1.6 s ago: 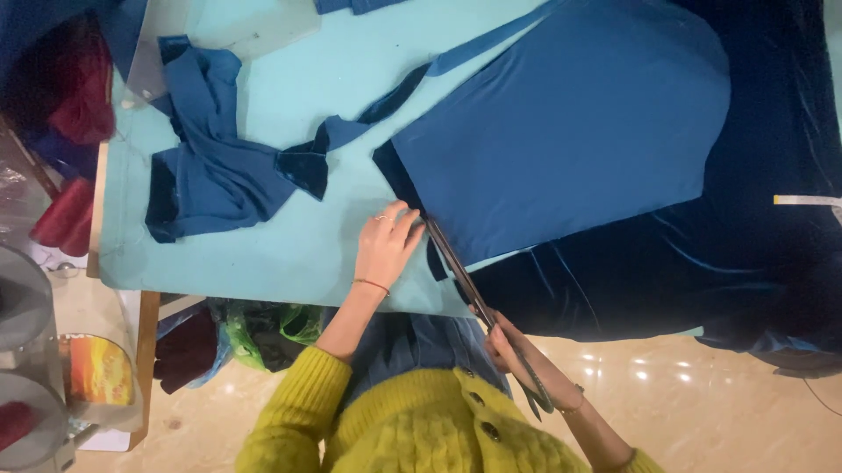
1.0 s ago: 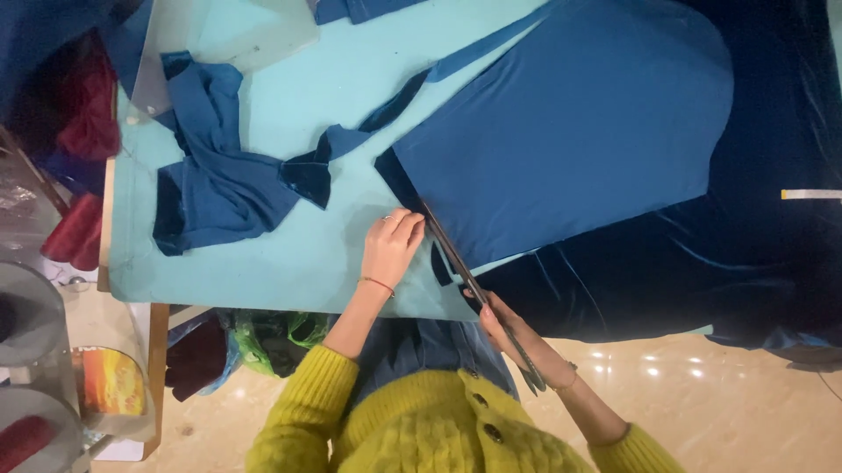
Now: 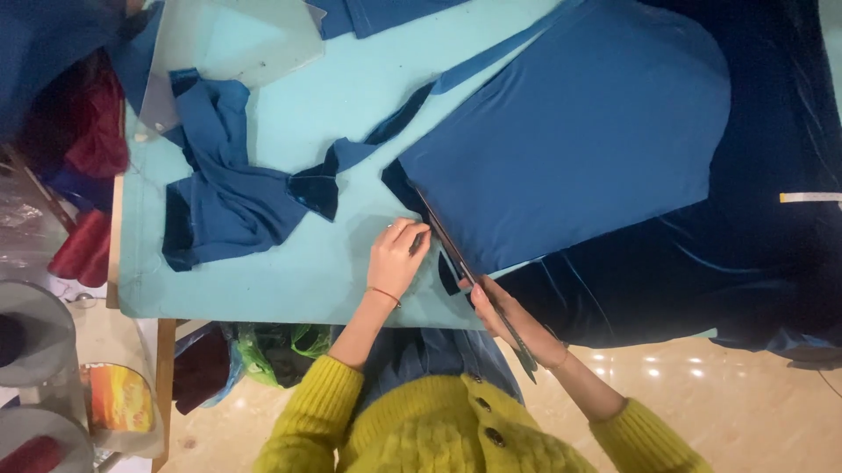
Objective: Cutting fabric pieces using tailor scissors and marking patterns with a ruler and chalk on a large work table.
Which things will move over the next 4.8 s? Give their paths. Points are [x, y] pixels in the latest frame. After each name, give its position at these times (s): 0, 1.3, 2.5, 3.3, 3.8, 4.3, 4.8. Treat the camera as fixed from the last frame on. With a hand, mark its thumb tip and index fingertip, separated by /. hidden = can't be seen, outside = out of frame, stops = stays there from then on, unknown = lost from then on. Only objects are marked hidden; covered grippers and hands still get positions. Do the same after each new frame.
large tailor scissors: [471, 279] [446, 252] [505, 301] [777, 287] [788, 292] [799, 297] [731, 279]
large dark blue velvet fabric: [760, 226] [760, 226] [760, 226] [716, 231] [772, 190] [779, 235] [803, 222]
small dark velvet scrap strip: [412, 205] [409, 210] [396, 244] [283, 328] hidden hidden hidden
left hand: [425, 231]/[425, 231] [421, 236]/[421, 233] [421, 272]/[420, 268] [282, 348]/[281, 347] [239, 363]/[205, 364] [426, 324]/[427, 315] [627, 302]/[634, 277]
right hand: [465, 283]/[460, 284] [453, 252]/[445, 274] [487, 325]/[513, 319] [751, 288]/[763, 280] outside [747, 308]/[778, 313] [723, 307]/[742, 288]

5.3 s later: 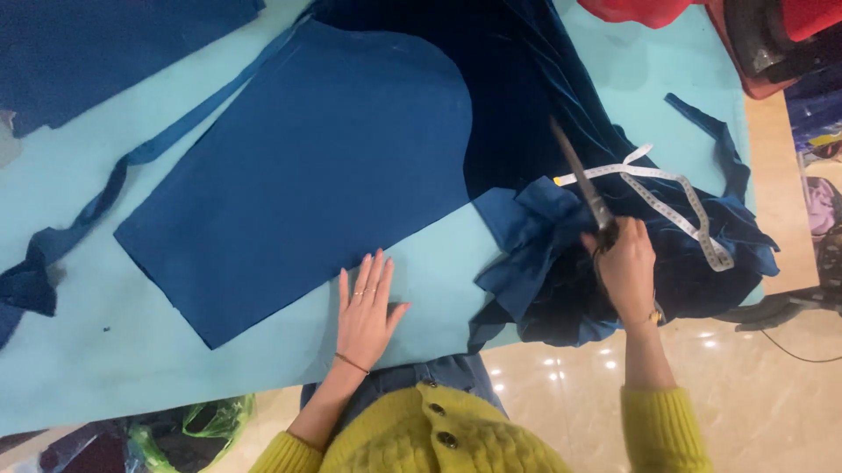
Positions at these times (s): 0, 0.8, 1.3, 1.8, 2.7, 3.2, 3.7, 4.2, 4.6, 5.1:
large tailor scissors: [599, 213] [526, 291] [501, 264] [496, 268] [469, 250] [462, 244] [453, 231] [454, 218] [453, 211] [458, 194]
large dark blue velvet fabric: [572, 177] [555, 169] stops
left hand: [410, 301]/[393, 260] [466, 234]/[458, 189] [470, 243]/[464, 207] [471, 238]/[464, 200] [459, 231]/[457, 197] [453, 225]/[455, 194] [444, 217]/[452, 191] stops
right hand: [586, 241]/[611, 227] [549, 313]/[509, 330] [504, 281]/[487, 270] [507, 274]/[480, 273] [477, 245]/[449, 259] [468, 242]/[441, 259] [457, 232]/[432, 249] [454, 214]/[443, 226] [455, 199]/[444, 216] [458, 184]/[447, 199]

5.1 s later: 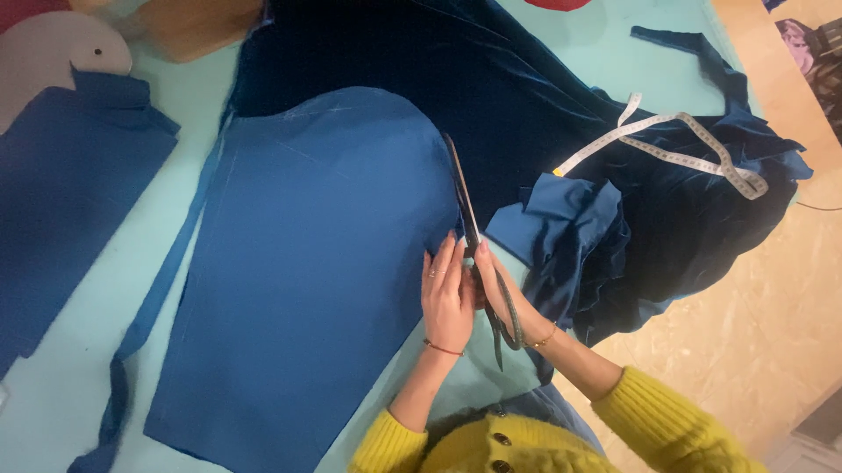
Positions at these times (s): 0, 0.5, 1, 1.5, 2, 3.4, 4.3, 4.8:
large tailor scissors: [474, 246] [478, 248] [486, 225] [495, 219] [503, 193] [505, 162] [494, 141] [494, 130]
left hand: [465, 268]/[463, 239] [464, 270]/[462, 239] [466, 272]/[463, 241] [470, 271]/[466, 242] [481, 266]/[483, 245] [465, 178]/[427, 146] [463, 175]/[422, 143] [463, 163]/[419, 133]
right hand: [474, 244]/[461, 248] [483, 243]/[460, 261] [487, 223]/[474, 241] [495, 213]/[490, 227] [507, 187]/[492, 212] [514, 155]/[501, 187] [511, 138]/[495, 172] [506, 135]/[492, 160]

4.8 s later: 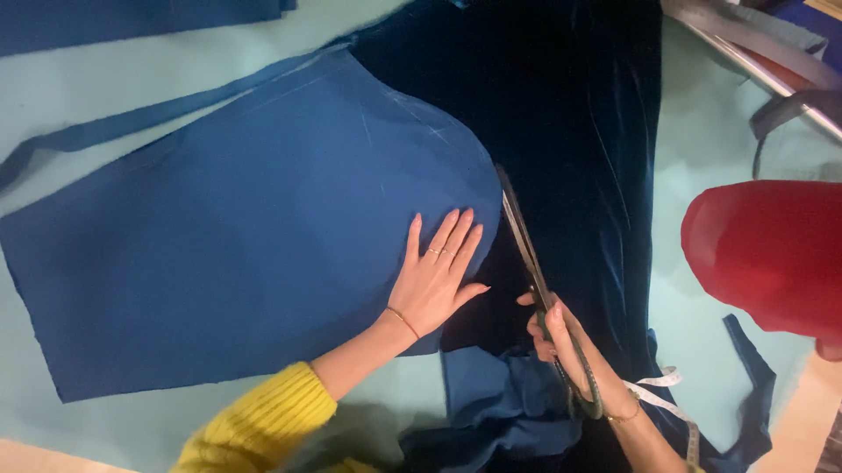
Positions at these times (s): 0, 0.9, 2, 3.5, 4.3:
large tailor scissors: [541, 289] [558, 266] [558, 229] [558, 184] [556, 179]
right hand: [545, 309]/[514, 306] [571, 273]/[536, 276] [567, 238]/[548, 245] [576, 211]/[544, 197] [571, 193]/[545, 192]

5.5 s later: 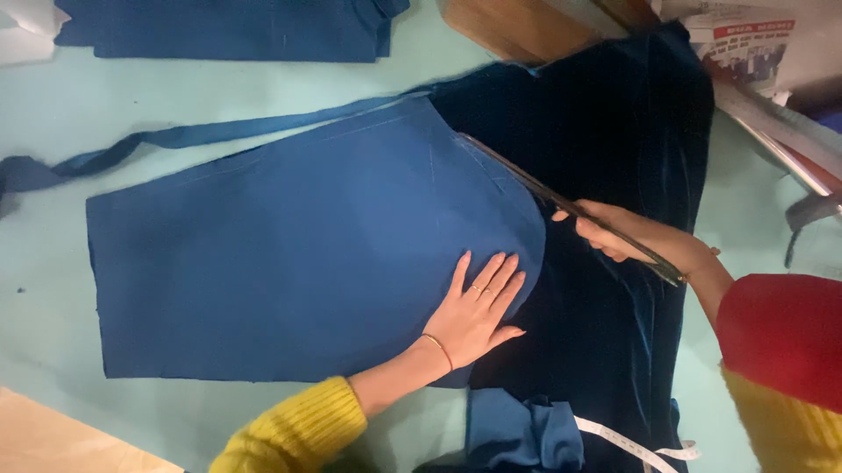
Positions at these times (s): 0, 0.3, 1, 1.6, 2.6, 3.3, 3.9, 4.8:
large tailor scissors: [568, 208] [565, 209] [546, 203] [529, 205] [502, 201] [600, 249] [616, 311] [601, 336]
large dark blue velvet fabric: [610, 273] [610, 273] [610, 273] [610, 273] [610, 273] [620, 283] outside outside
left hand: [524, 330]/[524, 274] [526, 328]/[525, 272] [456, 168]/[438, 117] [453, 168]/[439, 118] [455, 169]/[438, 117] [465, 183]/[465, 139] [514, 231]/[522, 180] [151, 307]/[143, 331]
right hand: [577, 226]/[554, 223] [570, 228]/[549, 226] [549, 208]/[545, 208] [528, 214]/[524, 228] [501, 205]/[509, 235] [606, 241]/[575, 265] [580, 337]/[627, 319] [464, 368]/[497, 353]

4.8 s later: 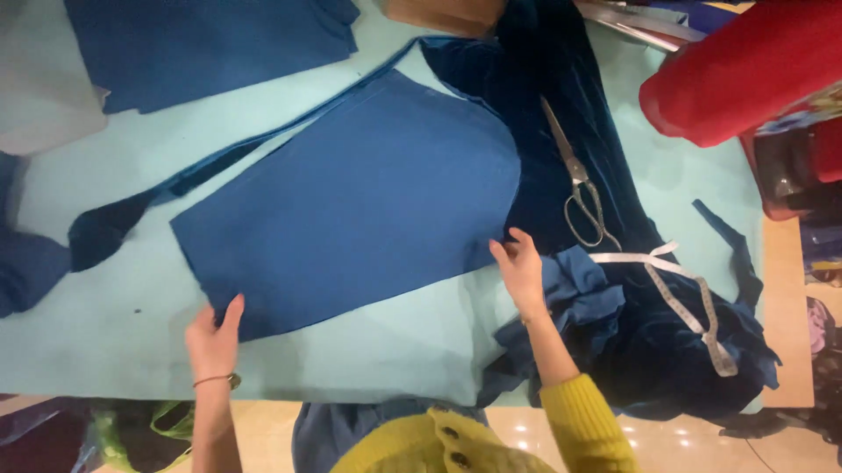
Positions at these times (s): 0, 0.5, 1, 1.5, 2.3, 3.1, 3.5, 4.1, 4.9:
large tailor scissors: [576, 173] [576, 173] [576, 173] [576, 173] [577, 177] [508, 291] [493, 264] stops
blue sleeve-shaped fabric piece: [362, 213] [273, 286] [260, 292] [249, 293] stops
left hand: [236, 298]/[234, 324] [72, 357]/[68, 365] [352, 295]/[341, 256] [497, 313]/[493, 269] [433, 327]/[437, 311] [437, 272]/[441, 244] [436, 269]/[440, 242] [462, 266]/[426, 216] [431, 247]/[430, 247]
right hand: [493, 242]/[511, 230] [405, 344]/[400, 344] [428, 353]/[434, 341] [507, 343]/[508, 329] [592, 227]/[605, 202] [531, 306]/[509, 288] [513, 272]/[495, 260] [514, 272]/[494, 256] [509, 278]/[492, 258]

